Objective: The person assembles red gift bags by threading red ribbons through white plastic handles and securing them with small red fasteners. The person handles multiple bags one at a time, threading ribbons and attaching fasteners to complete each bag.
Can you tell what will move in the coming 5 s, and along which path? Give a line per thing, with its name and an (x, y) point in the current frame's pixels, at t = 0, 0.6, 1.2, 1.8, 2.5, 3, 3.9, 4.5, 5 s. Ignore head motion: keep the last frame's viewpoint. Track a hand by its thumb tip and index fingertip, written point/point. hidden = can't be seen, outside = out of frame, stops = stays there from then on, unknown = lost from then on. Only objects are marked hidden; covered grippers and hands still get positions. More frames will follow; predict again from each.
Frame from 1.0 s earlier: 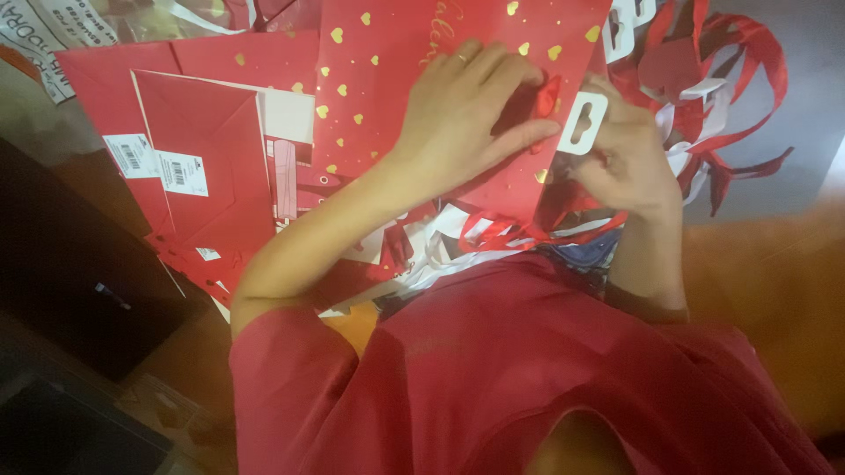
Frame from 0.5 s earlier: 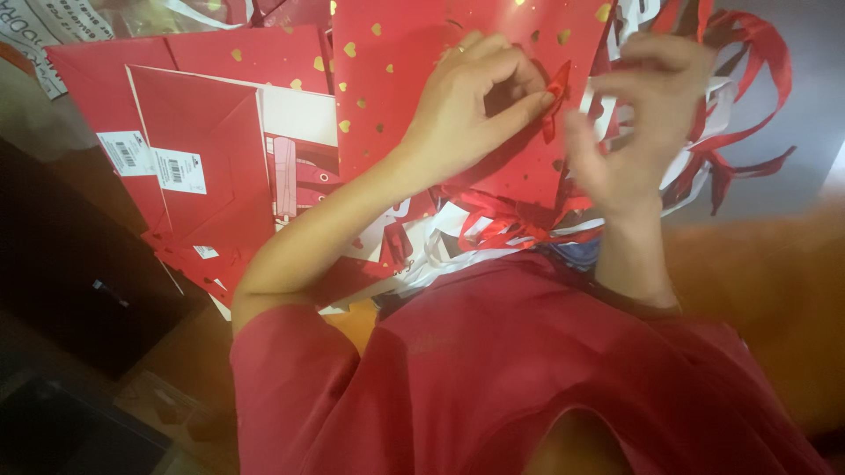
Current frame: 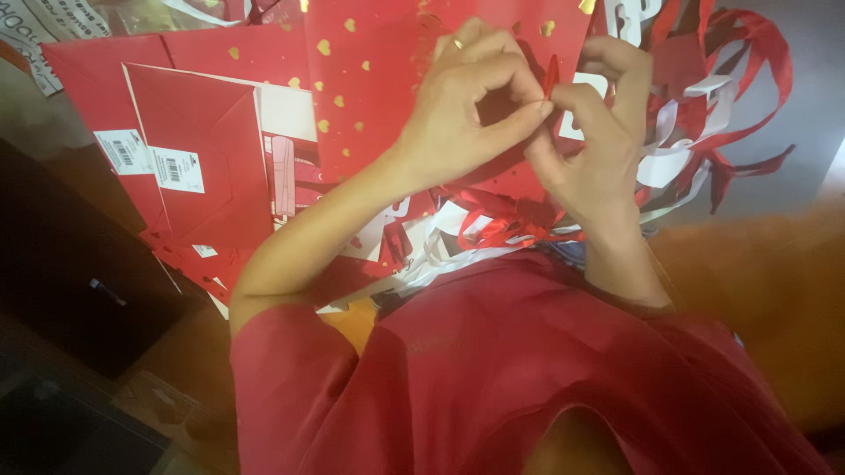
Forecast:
red gift bag with gold hearts: (442, 73) (439, 66) (421, 68) (422, 71) (423, 68) (424, 70) stops
red ribbon handle: (551, 82) (522, 72) (501, 93) (497, 86) (498, 86) (489, 96) (471, 149) (462, 155) (459, 154)
left hand: (539, 110)/(518, 109) (515, 62)/(493, 62) (522, 48)/(514, 30) (495, 42)/(515, 11) (500, 41)/(507, 11) (485, 33)/(519, 4) (511, 122)/(505, 109) stops
right hand: (532, 117)/(549, 97) (546, 113)/(550, 96) (556, 98)/(549, 63) (547, 42)/(550, 13) (539, 30)/(547, 23) (543, 28)/(549, 16) (550, 142)/(565, 115) (547, 120)/(556, 110) (550, 108)/(565, 107)

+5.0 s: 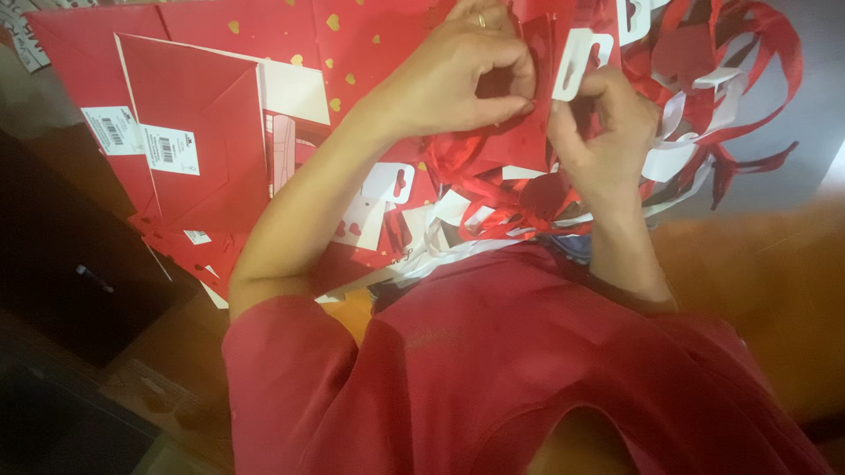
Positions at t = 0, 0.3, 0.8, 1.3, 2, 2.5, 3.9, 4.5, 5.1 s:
red gift bag with gold hearts: (433, 59) (435, 60) (448, 59) (445, 62) (445, 62) (443, 64) (446, 61) (421, 75) (265, 124)
red ribbon handle: (462, 145) (459, 146) (468, 142) (468, 144) (464, 157) (461, 177) (461, 177) hidden hidden
left hand: (520, 108)/(510, 95) (525, 106)/(515, 90) (527, 102)/(532, 81) (528, 103)/(524, 87) (532, 109)/(532, 86) (522, 116)/(517, 106) (519, 117)/(518, 105) (574, 284)/(596, 262) (575, 80)/(575, 64)
right hand: (556, 100)/(572, 99) (566, 104)/(582, 99) (589, 98)/(594, 100) (575, 99)/(590, 98) (576, 104)/(587, 94) (572, 103)/(596, 59) (551, 104)/(591, 49) (511, 105)/(518, 61) (610, 44)/(611, 24)

